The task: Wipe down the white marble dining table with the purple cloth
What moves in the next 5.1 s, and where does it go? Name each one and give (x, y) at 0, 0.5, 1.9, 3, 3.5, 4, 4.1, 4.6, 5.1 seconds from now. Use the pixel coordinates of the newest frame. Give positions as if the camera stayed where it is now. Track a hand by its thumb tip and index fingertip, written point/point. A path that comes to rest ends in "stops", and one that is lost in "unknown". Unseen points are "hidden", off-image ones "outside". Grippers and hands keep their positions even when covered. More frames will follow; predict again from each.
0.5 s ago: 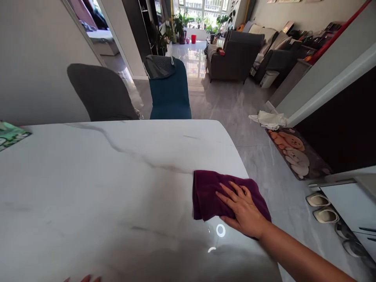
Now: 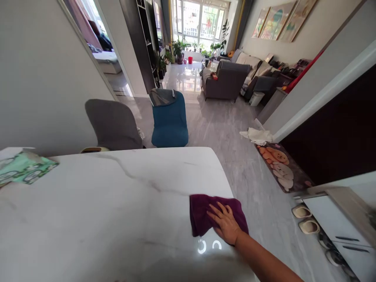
purple cloth: (216, 215) (196, 211) (204, 174) (202, 154) (206, 185) (208, 196) (208, 198) (203, 157) (200, 150)
right hand: (219, 228)/(207, 213) (190, 228)/(184, 207) (208, 183)/(204, 171) (205, 160)/(202, 152) (211, 194)/(205, 182) unknown

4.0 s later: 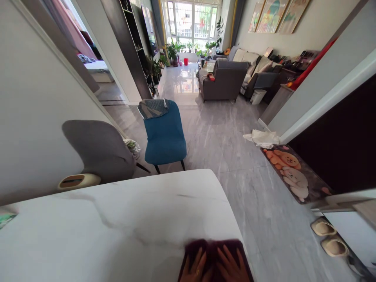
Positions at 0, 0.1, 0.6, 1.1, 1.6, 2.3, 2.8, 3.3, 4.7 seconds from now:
purple cloth: (213, 246) (214, 250) (203, 186) (199, 175) (203, 215) (186, 234) (174, 183) (174, 205) (161, 262)

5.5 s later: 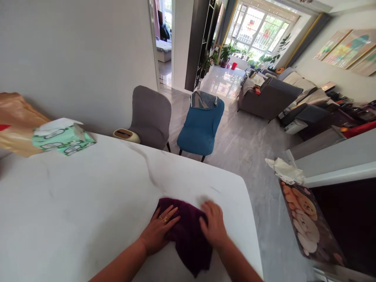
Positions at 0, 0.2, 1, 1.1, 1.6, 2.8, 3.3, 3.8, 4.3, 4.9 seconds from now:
purple cloth: (186, 231) (185, 229) (200, 173) (201, 169) (207, 193) (239, 183) (249, 274) (189, 249) (165, 228) (165, 229)
left hand: (167, 234)/(180, 218) (168, 241)/(182, 223) (196, 183)/(200, 173) (199, 179)/(202, 168) (200, 203)/(207, 193) (238, 191)/(239, 181) outside/(254, 276) (175, 261)/(188, 257) (151, 250)/(165, 227) (154, 253)/(164, 228)
right hand: (203, 219)/(202, 205) (187, 262)/(190, 231) (202, 181)/(204, 170) (203, 176)/(205, 165) (212, 205)/(211, 190) (241, 192)/(242, 181) outside/(261, 275) unknown

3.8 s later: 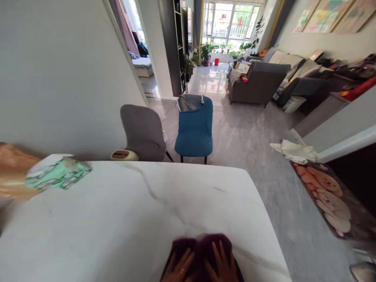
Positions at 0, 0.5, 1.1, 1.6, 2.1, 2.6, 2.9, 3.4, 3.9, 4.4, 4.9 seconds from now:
purple cloth: (201, 259) (173, 242) (172, 242) (174, 243) (172, 246) (142, 194) (141, 171) (132, 193) (111, 251) (121, 182) (120, 173)
left hand: (190, 274)/(201, 268) (161, 268)/(171, 240) (164, 271)/(170, 242) (157, 273)/(171, 242) (162, 275)/(169, 245) (130, 209)/(140, 192) (135, 179)/(141, 168) (122, 207)/(131, 190) (99, 264)/(107, 248) (114, 191)/(121, 179) (115, 180)/(120, 170)

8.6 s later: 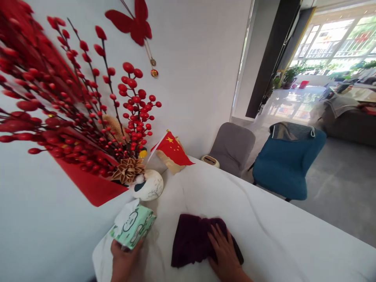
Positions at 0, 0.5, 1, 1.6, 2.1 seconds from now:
purple cloth: (203, 240) (201, 239) (223, 183) (189, 205) (184, 221)
right hand: (214, 257)/(206, 233) (200, 258)/(188, 244) (219, 179)/(219, 172) (182, 208)/(178, 199) (172, 229)/(166, 215)

